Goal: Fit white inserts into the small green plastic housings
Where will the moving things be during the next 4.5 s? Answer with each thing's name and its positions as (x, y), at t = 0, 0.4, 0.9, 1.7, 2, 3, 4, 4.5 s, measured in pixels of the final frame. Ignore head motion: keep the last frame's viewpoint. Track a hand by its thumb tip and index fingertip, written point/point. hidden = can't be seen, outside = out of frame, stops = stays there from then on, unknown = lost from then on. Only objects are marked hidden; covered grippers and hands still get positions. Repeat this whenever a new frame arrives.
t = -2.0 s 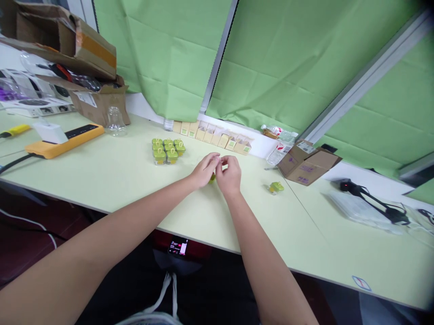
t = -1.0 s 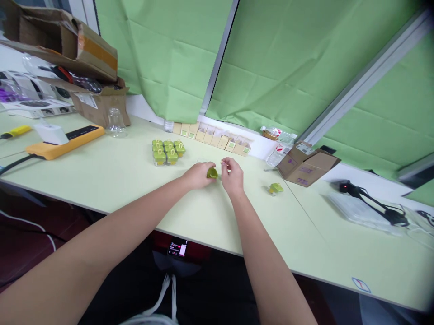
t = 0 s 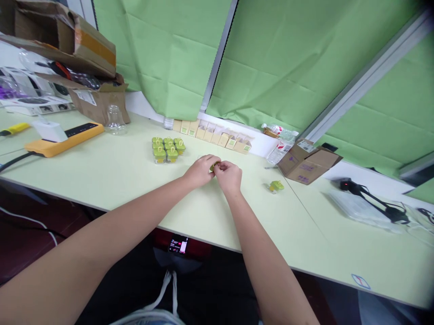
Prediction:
left hand: (212, 171)/(222, 165) (211, 171)/(220, 165) (211, 170)/(220, 164) (215, 169)/(221, 160) (211, 161)/(216, 151) (211, 161)/(213, 161) stops
right hand: (217, 166)/(214, 168) (216, 168)/(212, 169) (216, 166)/(211, 167) (215, 161)/(216, 162) (218, 159)/(219, 161) (217, 162)/(227, 164) (216, 164)/(215, 163) (217, 166)/(216, 164)

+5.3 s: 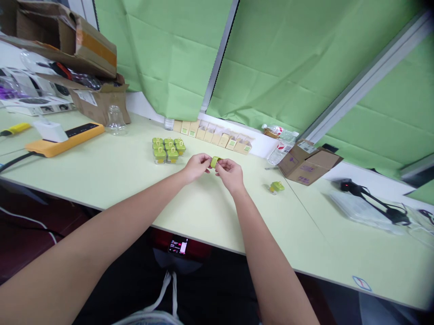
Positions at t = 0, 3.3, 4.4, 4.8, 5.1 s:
white insert: hidden (226, 175) (221, 164) stops
right hand: (216, 164)/(217, 165) (157, 273)/(166, 277) (219, 165)/(221, 161) (218, 165)/(220, 161) (222, 163)/(225, 160)

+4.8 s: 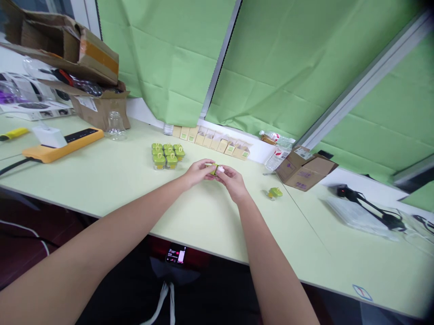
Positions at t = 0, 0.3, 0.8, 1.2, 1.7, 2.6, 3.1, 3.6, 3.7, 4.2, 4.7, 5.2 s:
left hand: (217, 167)/(215, 164) (216, 166)/(213, 160) (216, 169)/(215, 160) (215, 169)/(214, 162) (214, 166)/(212, 162) (214, 168)/(212, 165) (214, 168)/(212, 165) (213, 167)/(211, 164) (213, 166)/(211, 163) (213, 165)/(214, 163) (211, 163)/(214, 163) (209, 159)/(214, 162)

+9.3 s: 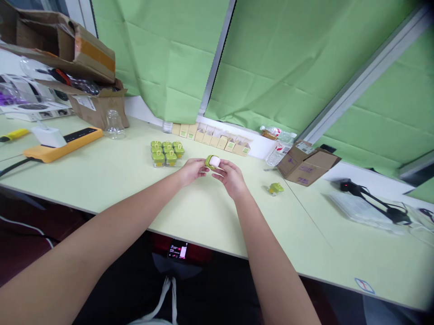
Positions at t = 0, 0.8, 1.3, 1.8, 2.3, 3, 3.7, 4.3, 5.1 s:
small green plastic housing: (210, 162) (214, 177) (218, 174) (229, 170) (228, 167) (211, 172) (212, 173) (229, 176) (268, 180)
white insert: (215, 162) (214, 181) (217, 179) (225, 174) (225, 170) hidden hidden hidden hidden
small clear plastic cup: hidden hidden hidden (200, 165) (201, 170) (209, 177) (212, 179) (228, 180) (251, 183)
left hand: (212, 162)/(211, 163) (213, 170)/(213, 171) (212, 162)/(210, 165) (184, 141)/(186, 141) (207, 177)/(207, 174) (217, 184)/(211, 176) (216, 185)/(210, 178) (214, 177)/(212, 170) (202, 162)/(204, 159)
right hand: (220, 163)/(219, 162) (213, 172)/(214, 173) (220, 170)/(220, 169) (231, 166)/(232, 166) (230, 162)/(232, 164) (214, 167)/(215, 169) (216, 168)/(215, 171) (233, 171)/(231, 172) (275, 178)/(278, 178)

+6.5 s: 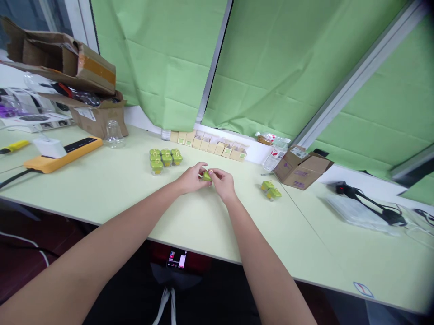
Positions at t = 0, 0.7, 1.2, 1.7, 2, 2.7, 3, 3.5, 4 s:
left hand: (211, 185)/(209, 167) (198, 171)/(199, 161) (207, 178)/(214, 171) (204, 183)/(216, 175) (205, 184)/(217, 180) (208, 183)/(215, 175) (205, 179)/(209, 170) (206, 175)/(210, 173) (204, 171)/(207, 166)
right hand: (209, 172)/(207, 172) (212, 171)/(216, 171) (208, 172)/(209, 173) (204, 177)/(205, 177) (205, 179)/(205, 179) (212, 177)/(210, 181) (215, 174)/(215, 177) (213, 180)/(219, 183) (211, 173)/(208, 170)

